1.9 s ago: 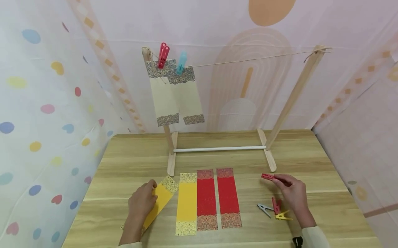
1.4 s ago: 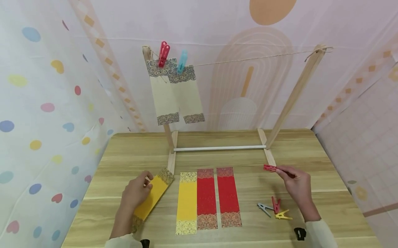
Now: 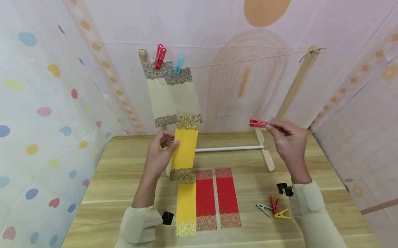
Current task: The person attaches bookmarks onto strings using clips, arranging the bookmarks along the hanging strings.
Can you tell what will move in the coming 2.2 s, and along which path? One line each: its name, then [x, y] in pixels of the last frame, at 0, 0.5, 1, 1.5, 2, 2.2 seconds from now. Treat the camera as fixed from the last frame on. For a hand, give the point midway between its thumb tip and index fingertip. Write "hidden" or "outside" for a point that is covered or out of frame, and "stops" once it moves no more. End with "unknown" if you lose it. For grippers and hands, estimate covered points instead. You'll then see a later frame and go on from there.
yellow bookmark: [185, 149] [190, 135] [194, 123] [200, 112] [201, 106] [201, 105]
red clothespin: [258, 123] [247, 102] [237, 84] [220, 65] [210, 62] [206, 63]
left hand: [168, 139] [171, 127] [176, 115] [181, 104] [181, 99] [180, 98]
right hand: [257, 125] [246, 102] [236, 82] [220, 62] [206, 57] [202, 58]

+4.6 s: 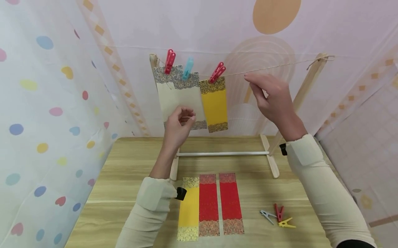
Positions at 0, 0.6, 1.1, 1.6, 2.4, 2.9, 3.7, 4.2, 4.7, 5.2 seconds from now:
yellow bookmark: [189, 208] [189, 208] [189, 208] [189, 208] [191, 204] [182, 203] [180, 200] [175, 197] [187, 174] [194, 164]
red clothespin: [279, 212] [279, 212] [279, 212] [279, 212] [276, 205] [277, 205] [275, 196] [277, 184] [280, 172] [285, 164]
left hand: [186, 114] [181, 133] [175, 152] [177, 170] [174, 197] [168, 199] [166, 197] [161, 188] [168, 169] [173, 160]
right hand: [238, 81] [249, 117] [247, 145] [255, 170] [262, 201] [264, 200] [265, 195] [266, 181] [270, 171] [275, 162]

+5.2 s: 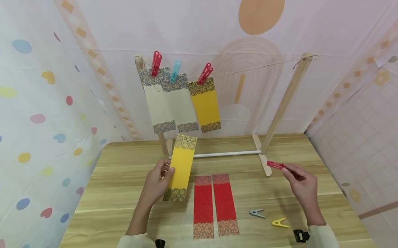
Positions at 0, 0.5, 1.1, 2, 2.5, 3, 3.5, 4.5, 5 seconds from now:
yellow bookmark: [181, 167] [185, 159] [195, 144] [212, 124] [214, 118] [218, 114] [220, 110] [220, 108] [223, 111]
red clothespin: [275, 165] [283, 151] [285, 134] [283, 92] [263, 77] [243, 69] [232, 68] [229, 70] [230, 75]
left hand: [165, 166] [169, 158] [178, 146] [193, 127] [195, 122] [200, 118] [202, 115] [202, 112] [204, 116]
right hand: [273, 167] [282, 153] [285, 136] [285, 93] [264, 76] [243, 65] [231, 61] [227, 65] [226, 71]

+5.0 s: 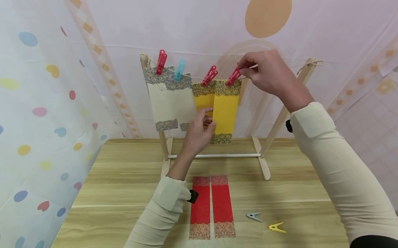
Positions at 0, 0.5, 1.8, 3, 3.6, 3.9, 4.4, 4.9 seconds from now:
red bookmark: [201, 206] [201, 206] [201, 206] [201, 206] [201, 206] [201, 207] [194, 207] [190, 202]
left hand: [206, 117] [203, 120] [191, 134] [191, 165] unknown
right hand: [231, 72] [232, 75] [246, 116] [248, 162] [248, 194] [245, 214] [250, 216] [248, 214]

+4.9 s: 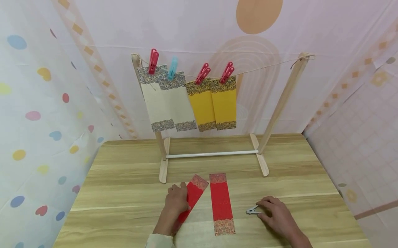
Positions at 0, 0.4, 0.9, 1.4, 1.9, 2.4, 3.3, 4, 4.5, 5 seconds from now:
red bookmark: [189, 200] [189, 200] [189, 200] [190, 199] [188, 200] [185, 194] [204, 163] [224, 140] [231, 131] [237, 121]
gray clothespin: [253, 210] [254, 208] [257, 206] [263, 201] [265, 198] [274, 187] [290, 152] [291, 127] [294, 94] [284, 69]
left hand: [178, 197] [177, 198] [180, 198] [181, 197] [177, 192] [174, 181] [189, 153] [207, 135] [212, 127] [217, 120]
right hand: [247, 208] [248, 205] [250, 202] [256, 198] [260, 194] [270, 184] [289, 151] [292, 123] [295, 87] [282, 62]

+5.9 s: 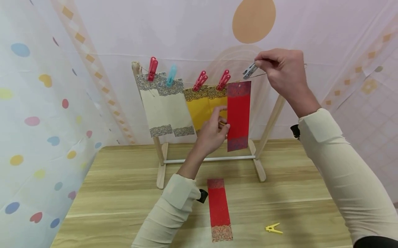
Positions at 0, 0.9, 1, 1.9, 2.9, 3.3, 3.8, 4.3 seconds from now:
red bookmark: [238, 117] [241, 115] [241, 115] [244, 109] stops
red bookmark: [219, 209] [219, 209] [219, 209] [219, 209] [219, 209] [219, 209] [217, 211] [204, 208]
gray clothespin: [250, 70] [246, 77] stops
left hand: [220, 116] [220, 113] [221, 113] [218, 129] [201, 168] [201, 187] [204, 196] [195, 198]
right hand: [246, 62] [239, 70] [239, 70] [242, 70] [252, 124] [250, 160] [246, 197] [255, 227]

